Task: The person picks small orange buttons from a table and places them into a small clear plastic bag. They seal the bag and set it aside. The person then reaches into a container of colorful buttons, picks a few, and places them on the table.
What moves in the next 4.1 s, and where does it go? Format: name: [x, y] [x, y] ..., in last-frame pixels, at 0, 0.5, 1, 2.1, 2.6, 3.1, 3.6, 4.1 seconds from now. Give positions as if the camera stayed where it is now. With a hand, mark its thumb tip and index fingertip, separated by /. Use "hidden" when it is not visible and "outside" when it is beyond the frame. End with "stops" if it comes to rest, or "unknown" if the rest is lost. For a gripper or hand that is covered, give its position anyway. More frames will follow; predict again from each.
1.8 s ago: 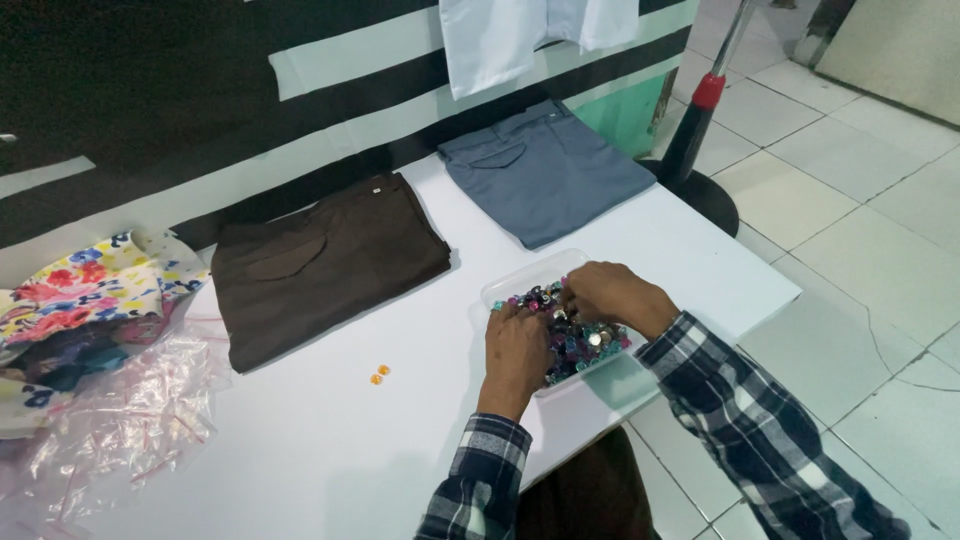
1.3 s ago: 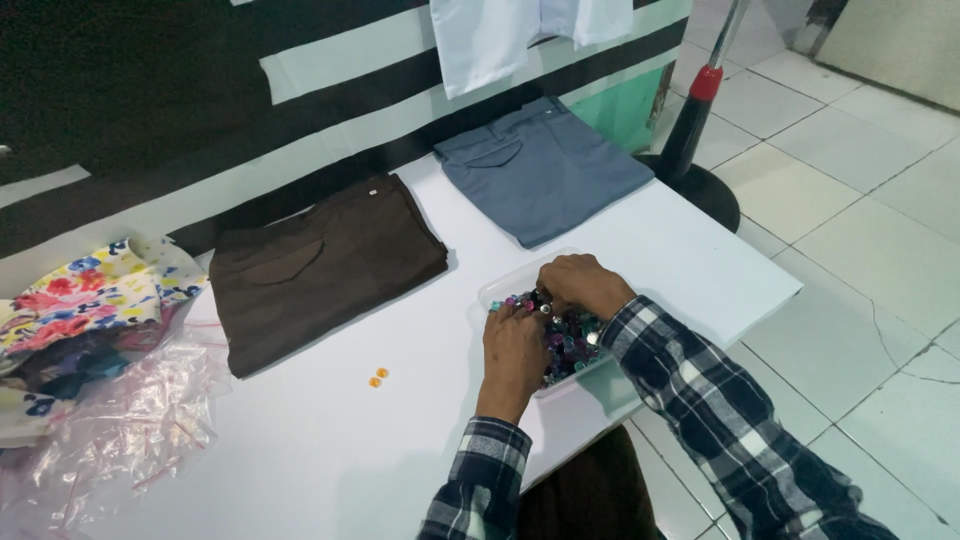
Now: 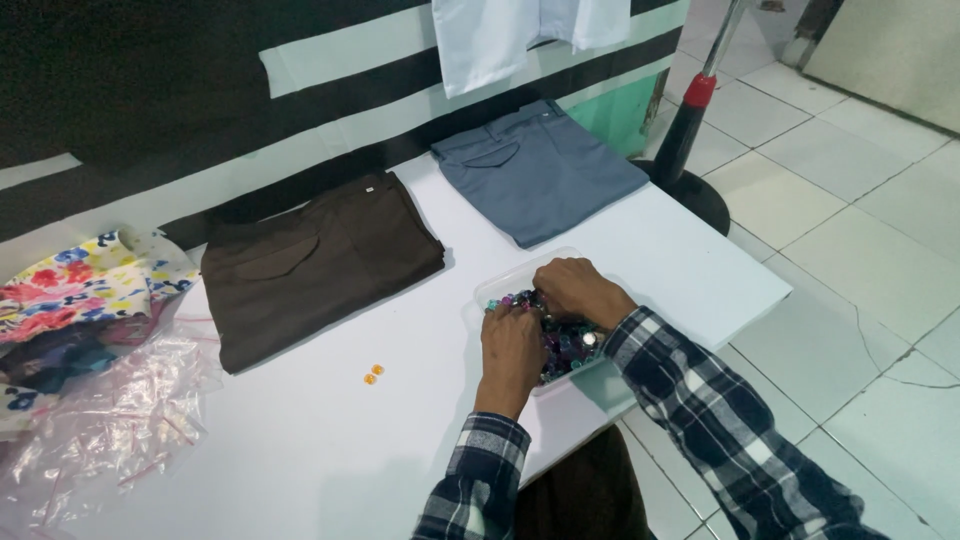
left hand: [529, 335]/[536, 322] [550, 313]/[542, 293] [547, 317]/[544, 292] [544, 321]/[540, 293] [540, 319]/[542, 305] [529, 304]/[533, 290] stops
right hand: [550, 303]/[549, 296] [553, 300]/[547, 307] [557, 298]/[549, 307] [556, 298]/[552, 300] [566, 293]/[559, 301] [573, 307]/[562, 305] [583, 306]/[577, 299] [548, 298]/[542, 297]

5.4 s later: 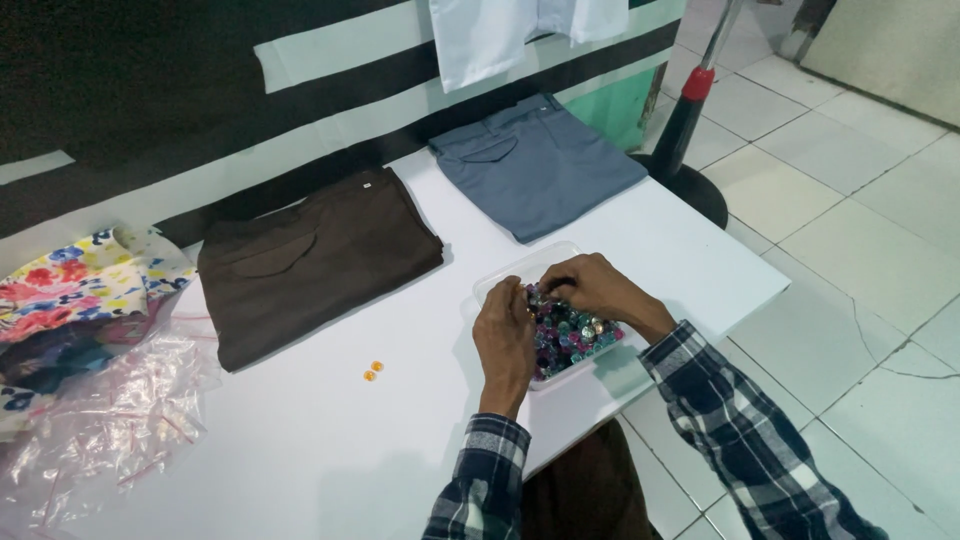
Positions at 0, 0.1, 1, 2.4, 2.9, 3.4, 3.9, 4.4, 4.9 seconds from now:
small orange button: hidden hidden [536, 289] [378, 375] stops
left hand: [521, 297]/[520, 280] [518, 299]/[516, 282] [525, 303]/[524, 286] [366, 389]/[364, 379] [369, 386]/[357, 373] [375, 392]/[353, 376] [523, 331]/[528, 319] [531, 324]/[549, 306] [548, 321]/[545, 301]
right hand: [552, 291]/[536, 286] [549, 299]/[535, 296] [540, 298]/[534, 275] [383, 384]/[380, 371] [383, 380]/[380, 363] [385, 383]/[386, 358] [565, 304]/[554, 299] [559, 309]/[561, 301] [548, 309]/[539, 309]

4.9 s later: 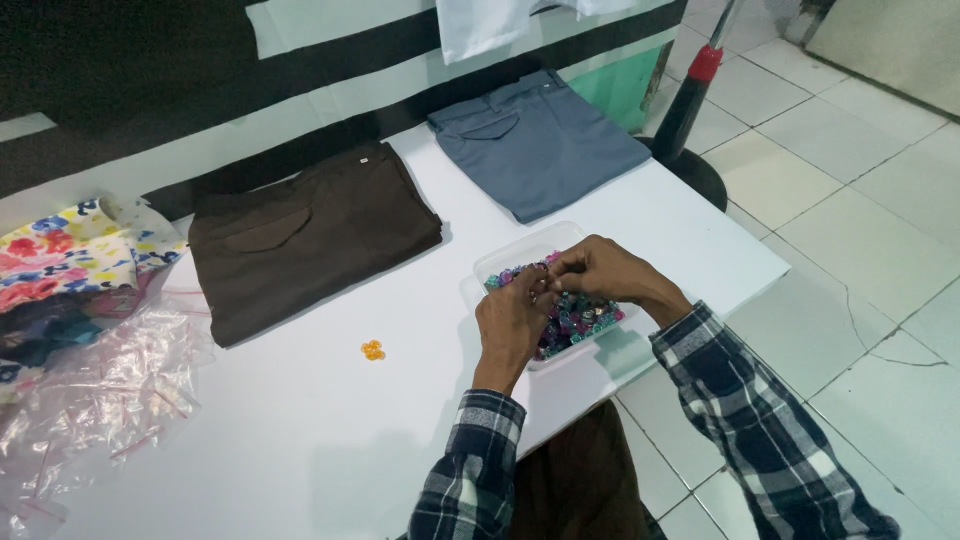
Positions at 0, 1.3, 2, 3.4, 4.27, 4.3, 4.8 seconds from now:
left hand: [548, 299]/[545, 279] [537, 298]/[543, 285] [539, 305]/[544, 298] [537, 310]/[548, 302] [528, 310]/[541, 294] [528, 309]/[540, 292] [529, 292]/[539, 279]
right hand: [548, 286]/[539, 287] [602, 273]/[575, 278] [599, 271]/[581, 274] [586, 291]/[567, 297] [591, 307]/[577, 304] [593, 308]/[578, 304] [590, 297]/[583, 294]

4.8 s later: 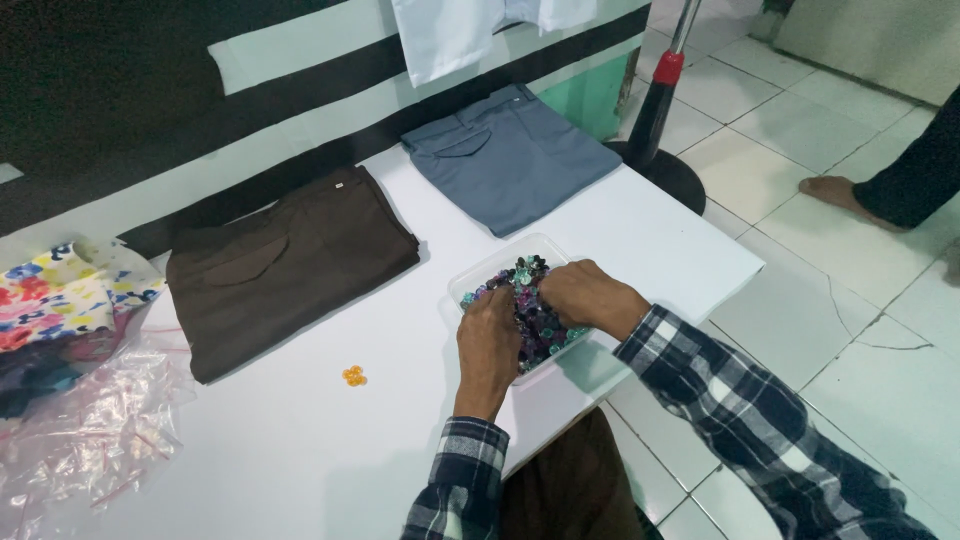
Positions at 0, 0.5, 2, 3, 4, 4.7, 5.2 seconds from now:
small orange button: hidden hidden hidden [535, 292] [379, 385] [359, 407] [360, 408]
left hand: [504, 308]/[513, 294] [508, 312]/[515, 308] [507, 321]/[517, 311] [514, 314]/[519, 305] [366, 399]/[359, 390] [353, 416]/[338, 404] [354, 422]/[330, 409]
right hand: [567, 307]/[561, 305] [547, 309]/[544, 307] [570, 304]/[565, 299] [542, 297]/[528, 288] [374, 392]/[364, 380] [360, 412]/[353, 400] [363, 411]/[357, 389]

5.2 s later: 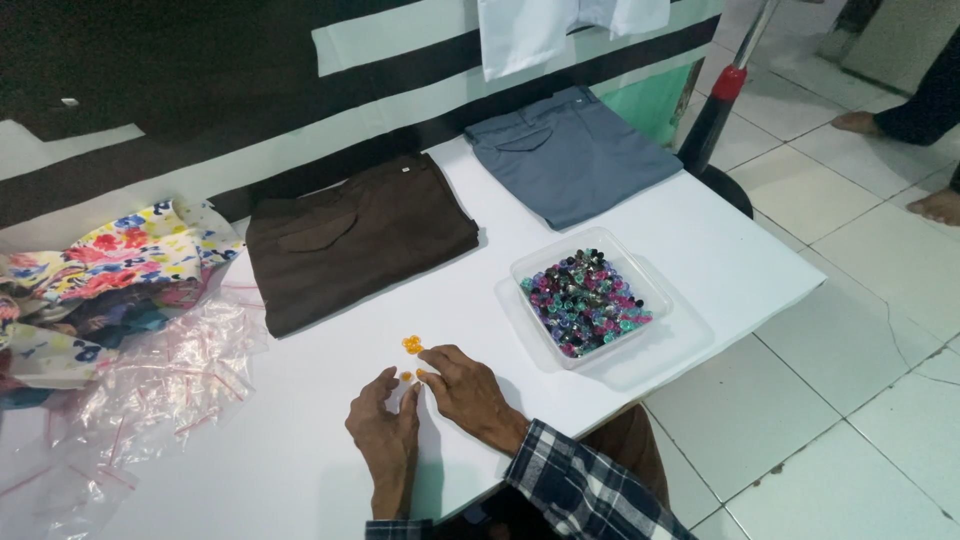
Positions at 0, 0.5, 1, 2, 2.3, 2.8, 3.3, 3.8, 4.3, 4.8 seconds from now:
left hand: [413, 385]/[391, 370] [404, 379]/[390, 373] [569, 327]/[572, 321] [559, 335]/[568, 321] [555, 340]/[562, 328] [556, 335]/[559, 324] [554, 334]/[559, 331] [550, 336]/[552, 331] [554, 339]/[556, 334] [557, 336]/[562, 328]
right hand: [426, 372]/[420, 352] [444, 368]/[437, 345] [589, 315]/[577, 319] [583, 323]/[579, 303] [603, 323]/[598, 310] [581, 317]/[569, 315] [585, 293]/[565, 294] [601, 306]/[593, 306] [575, 308]/[568, 307] [590, 318]/[588, 309]

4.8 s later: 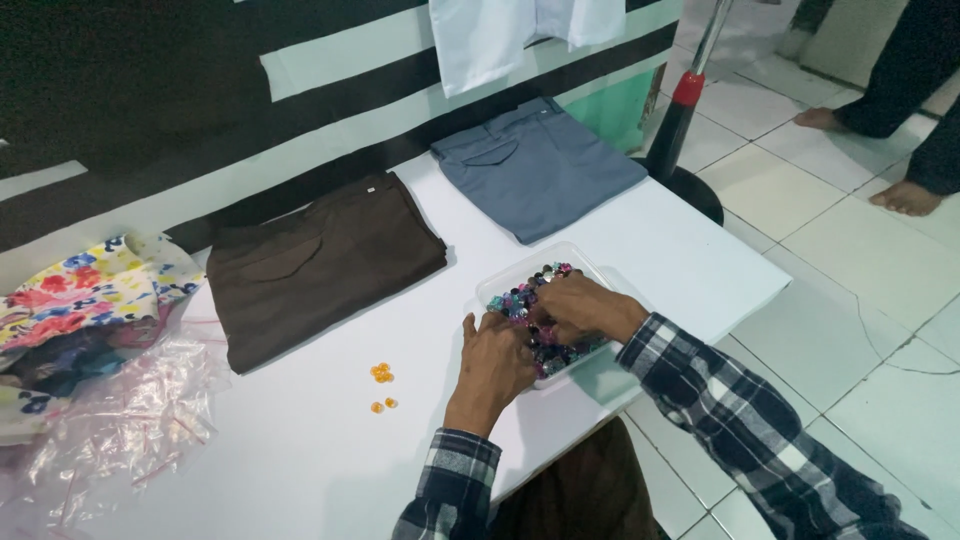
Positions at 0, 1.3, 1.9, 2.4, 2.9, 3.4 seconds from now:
left hand: [522, 354]/[528, 345] [535, 330]/[537, 317] [518, 344]/[535, 319] [523, 340]/[530, 321] [531, 338]/[532, 314] [532, 333]/[535, 317]
right hand: [554, 334]/[554, 324] [555, 329]/[536, 322] [549, 303]/[542, 302] [545, 317]/[543, 316] [538, 321]/[530, 316] [539, 316]/[530, 327]

